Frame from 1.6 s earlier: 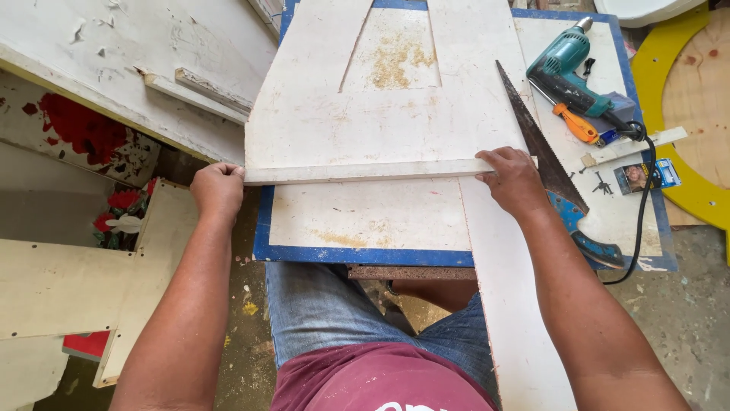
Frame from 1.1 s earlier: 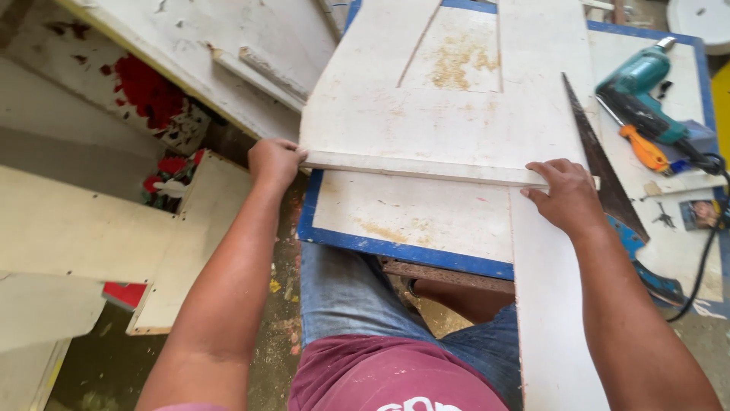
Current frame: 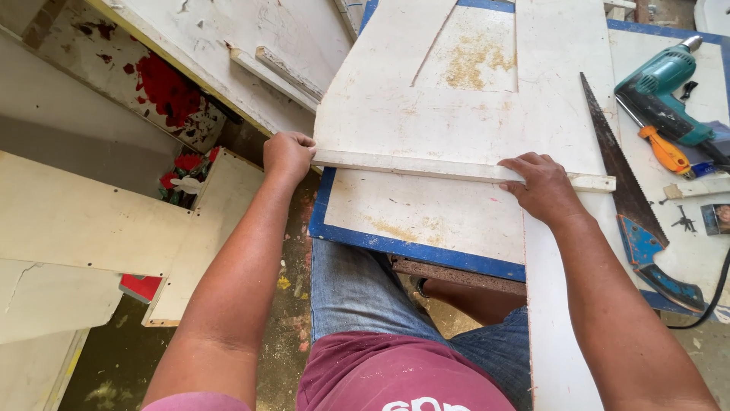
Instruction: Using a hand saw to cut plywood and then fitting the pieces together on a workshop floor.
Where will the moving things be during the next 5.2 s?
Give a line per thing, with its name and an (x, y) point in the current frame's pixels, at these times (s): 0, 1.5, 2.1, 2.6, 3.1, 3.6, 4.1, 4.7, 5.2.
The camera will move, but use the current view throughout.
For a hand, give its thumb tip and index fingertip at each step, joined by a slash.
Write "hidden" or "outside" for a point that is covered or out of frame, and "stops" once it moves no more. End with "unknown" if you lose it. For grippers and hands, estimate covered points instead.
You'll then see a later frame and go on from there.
left hand: (313, 151)/(313, 149) (312, 151)/(308, 150) (310, 150)/(310, 146) (307, 152)/(307, 148) (307, 150)/(307, 147) (308, 148)/(307, 146) (308, 149)/(307, 147) (311, 149)/(308, 148) (311, 150)/(301, 158)
right hand: (502, 181)/(501, 163) (523, 181)/(525, 166) stops

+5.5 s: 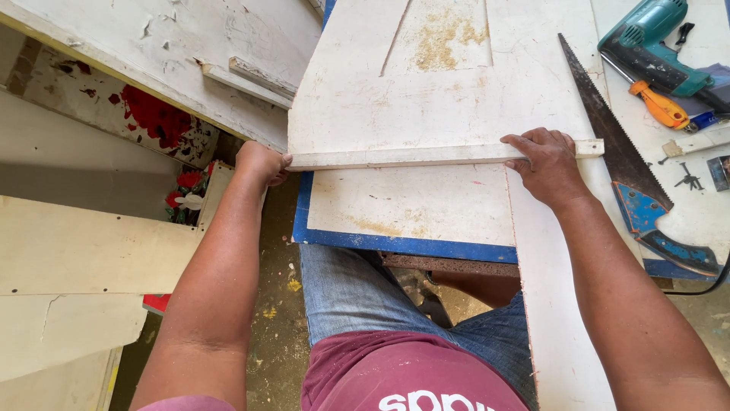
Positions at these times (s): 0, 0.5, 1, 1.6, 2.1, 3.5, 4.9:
long white wooden strip: (445, 154) (441, 154) (431, 158) stops
hand saw with blue handle: (628, 167) (628, 167) (628, 167) (625, 167) (635, 171) (522, 188) (518, 196)
left hand: (292, 154)/(278, 164) (290, 158)/(278, 164) (464, 162)/(475, 136) (483, 167)/(486, 148) (489, 167)/(485, 147) (506, 147)/(492, 147) (500, 151)/(488, 153)
right hand: (509, 158)/(505, 140) (506, 159)/(504, 140) (505, 163)/(501, 142) (626, 229)/(655, 204) (662, 237)/(665, 210) (544, 282)/(537, 250) (537, 283)/(533, 251)

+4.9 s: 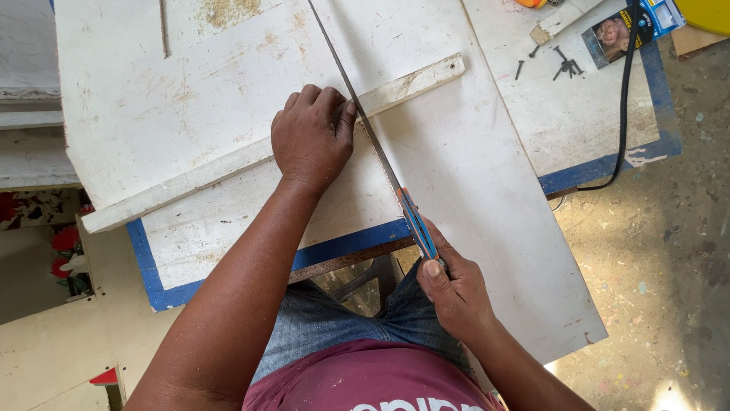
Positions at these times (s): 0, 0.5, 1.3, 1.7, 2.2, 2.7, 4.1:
hand saw with blue handle: (384, 162) (384, 161) (389, 178) (390, 184) (386, 184) (393, 196) (380, 164)
right hand: (428, 265)/(422, 218) (427, 267)/(421, 220) (432, 286)/(428, 238) (437, 301)/(433, 250) (434, 302)/(432, 252) (438, 313)/(436, 262) (427, 278)/(418, 230)

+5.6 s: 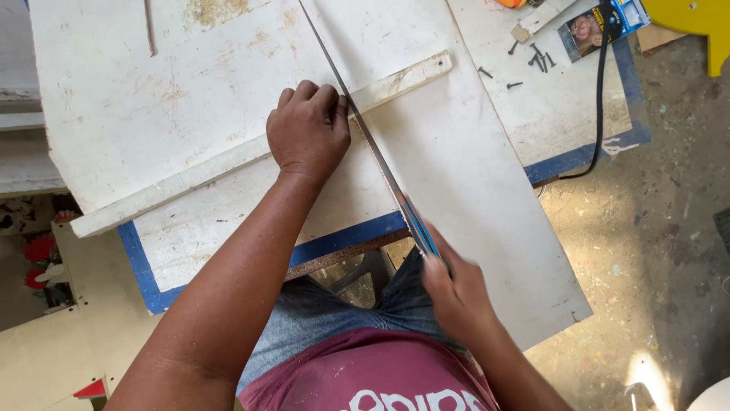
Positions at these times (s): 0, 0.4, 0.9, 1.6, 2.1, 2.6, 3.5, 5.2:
long white wooden strip: (265, 146) (265, 145) (263, 143) (258, 144) (188, 189) (193, 221) (187, 222) (332, 132)
hand saw with blue handle: (386, 171) (351, 99) (396, 197) (466, 67) (442, 84) (442, 84) (442, 84) (556, 238)
short white wooden strip: (545, 14) (545, 14) (545, 14) (545, 14) outside outside (416, 126) (389, 110)
left hand: (343, 97)/(335, 107) (342, 99)/(334, 109) (341, 96)/(334, 111) (330, 126)/(323, 102) (234, 170)/(223, 148) (246, 188)/(238, 163) (249, 183)/(238, 158) (398, 116)/(372, 94)
right hand: (428, 254)/(417, 213) (399, 192)/(391, 161) (446, 292)/(432, 251) (476, 162)/(487, 121) (517, 38)/(526, 16) (529, 15)/outside (442, 171)/(445, 150) (563, 317)/(537, 342)

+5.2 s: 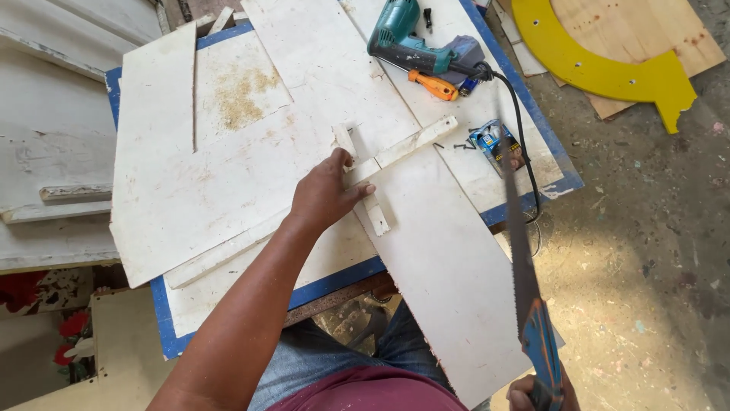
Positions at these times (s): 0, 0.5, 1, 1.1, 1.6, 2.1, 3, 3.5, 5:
hand saw with blue handle: (526, 280) (417, 208) (421, 226) (434, 245) (398, 191) (397, 189) (429, 235) (374, 148) (378, 155)
left hand: (367, 183)/(347, 169) (367, 160)/(344, 199) (372, 161)/(345, 199) (373, 161)/(346, 199) (370, 159)/(348, 195) (371, 158)/(348, 193) (374, 160)/(351, 200) (370, 158)/(351, 187) (369, 159)/(352, 184)
right hand: (555, 363)/(531, 391) (467, 295)/(457, 256) (477, 308)/(459, 273) (489, 330)/(466, 290) (449, 260)/(437, 242) (435, 262)/(439, 231) (472, 315)/(469, 284) (413, 221)/(412, 200) (417, 228)/(415, 203)

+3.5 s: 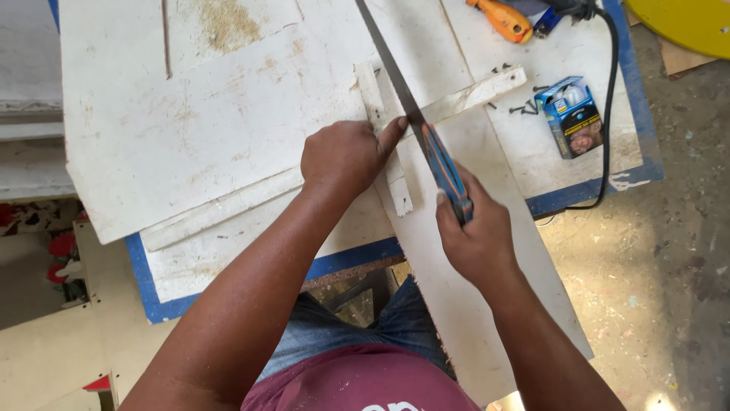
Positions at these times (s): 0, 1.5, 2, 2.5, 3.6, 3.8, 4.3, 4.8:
long white wooden strip: (338, 158) (328, 160) (329, 165) (325, 160) (320, 164) (329, 158) stops
hand saw with blue handle: (409, 105) (412, 114) (496, 289) (433, 165) (483, 259) (424, 139) (495, 283) (425, 144)
left hand: (402, 118)/(369, 147) (401, 120)/(370, 144) (402, 117)/(365, 163) (399, 110)/(363, 157) stops
right hand: (445, 208)/(447, 178) (447, 215)/(448, 181) (533, 386)/(528, 335) (465, 258)/(471, 222) (518, 353)/(522, 319) (459, 237)/(465, 205) (534, 387)/(535, 351) (464, 239)/(467, 207)

